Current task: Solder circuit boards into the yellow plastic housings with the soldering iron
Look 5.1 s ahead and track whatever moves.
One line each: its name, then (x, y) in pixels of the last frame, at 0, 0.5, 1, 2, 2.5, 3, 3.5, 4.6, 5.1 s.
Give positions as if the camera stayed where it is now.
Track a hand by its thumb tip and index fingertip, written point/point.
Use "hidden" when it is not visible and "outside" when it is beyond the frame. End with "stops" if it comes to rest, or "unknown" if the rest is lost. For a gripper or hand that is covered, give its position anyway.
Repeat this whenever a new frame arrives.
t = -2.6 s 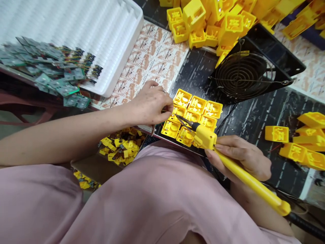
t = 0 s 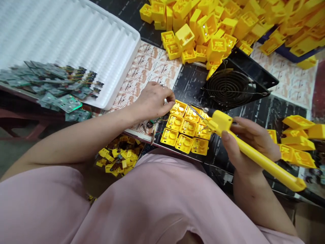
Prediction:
yellow soldering iron: (245, 146) (217, 138) (223, 139) (234, 143) (237, 143) (235, 146) (227, 145) (234, 147) (233, 144)
left hand: (172, 102)/(171, 104) (173, 102)/(171, 104) (173, 101)/(170, 102) (173, 103)/(171, 103) (152, 81)/(150, 90) (170, 106)/(172, 109) (170, 106)/(170, 108) (169, 108)/(169, 110) (167, 104)/(170, 103)
right hand: (218, 134)/(232, 120) (198, 128)/(208, 132) (202, 127)/(212, 132) (210, 131)/(228, 114) (214, 131)/(228, 115) (211, 134)/(222, 127) (205, 135)/(215, 132) (210, 134)/(220, 140) unknown

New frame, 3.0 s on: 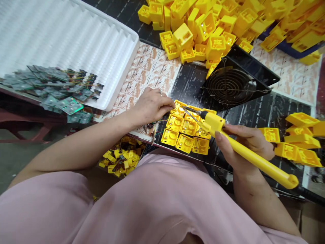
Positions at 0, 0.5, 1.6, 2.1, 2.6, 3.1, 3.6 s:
yellow soldering iron: (235, 145) (227, 144) (234, 146) (233, 143) (232, 139) (230, 135) (239, 140)
small green and brown circuit board: hidden hidden hidden hidden hidden (190, 120) (206, 129)
left hand: (170, 106)/(172, 108) (169, 106)/(169, 108) (169, 108)/(168, 110) (166, 104)/(169, 103) (89, 71)/(88, 75) (189, 91)/(182, 93) (187, 111)/(187, 94)
right hand: (211, 133)/(222, 126) (205, 135)/(215, 131) (210, 133)/(220, 139) unknown

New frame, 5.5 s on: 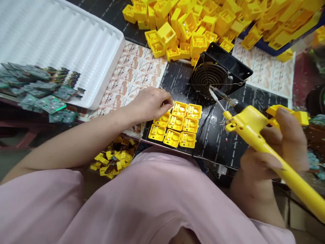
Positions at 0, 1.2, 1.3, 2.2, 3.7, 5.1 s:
yellow soldering iron: (265, 148) (226, 138) (224, 136) (232, 137) hidden (234, 139)
right hand: (255, 155)/(266, 114) (206, 128)/(216, 133) (202, 127)/(212, 131) (210, 128)/(221, 124) unknown

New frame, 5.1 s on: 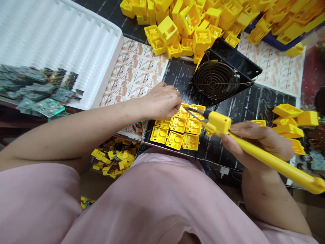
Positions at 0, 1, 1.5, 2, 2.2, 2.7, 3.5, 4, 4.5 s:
yellow soldering iron: (243, 144) (242, 147) (228, 146) (231, 143) (223, 138) (235, 154) (247, 169) (230, 170) (228, 172)
small green and brown circuit board: hidden hidden hidden (135, 98) (179, 121) (197, 139) hidden hidden hidden
left hand: (175, 107)/(170, 111) (68, 67)/(72, 68) (72, 71)/(70, 80) (135, 70)/(118, 71) (181, 101)/(172, 102) (202, 127)/(200, 123) (173, 116)/(170, 116) (173, 120)/(166, 124) (172, 120)/(165, 123)
right hand: (217, 134)/(227, 138) (218, 144)/(246, 127) (206, 136)/(228, 127) (205, 136)/(208, 132) (182, 141)/(201, 132) (200, 141)/(215, 146) (224, 150)/(240, 139) (205, 157)/(215, 161) (207, 162)/(214, 166)

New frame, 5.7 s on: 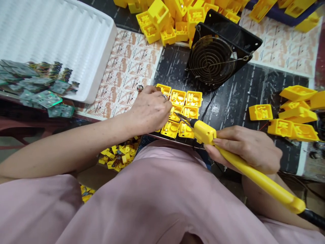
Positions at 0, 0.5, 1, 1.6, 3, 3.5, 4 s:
yellow soldering iron: (230, 156) (229, 148) (218, 148) (217, 147) hidden (245, 140) (231, 123)
left hand: (167, 108)/(162, 113) (167, 103)/(163, 108) (168, 103)/(164, 109) (166, 102)/(164, 106) (38, 76)/(44, 78) (29, 63)/(44, 69) (163, 95)/(169, 98)
right hand: (207, 145)/(212, 147) (205, 137)/(215, 126) (197, 135)/(206, 142) (196, 134)/(207, 141) unknown

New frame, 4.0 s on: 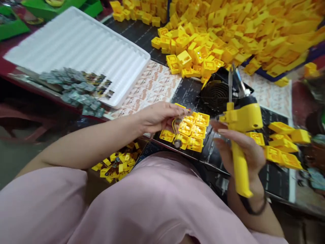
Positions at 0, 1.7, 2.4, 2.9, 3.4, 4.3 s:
yellow soldering iron: (238, 139) (250, 184) (225, 187) (238, 184) (234, 173) (239, 176)
left hand: (185, 112)/(189, 115) (173, 135)/(171, 137) (176, 135)/(170, 138) (177, 136)/(171, 138) (168, 133)/(169, 136) (173, 133)/(166, 137)
right hand: (208, 140)/(214, 131) (225, 169)/(235, 158) (205, 172)/(213, 176) (214, 168)/(222, 168) (215, 162)/(224, 150) (221, 164)/(232, 153)

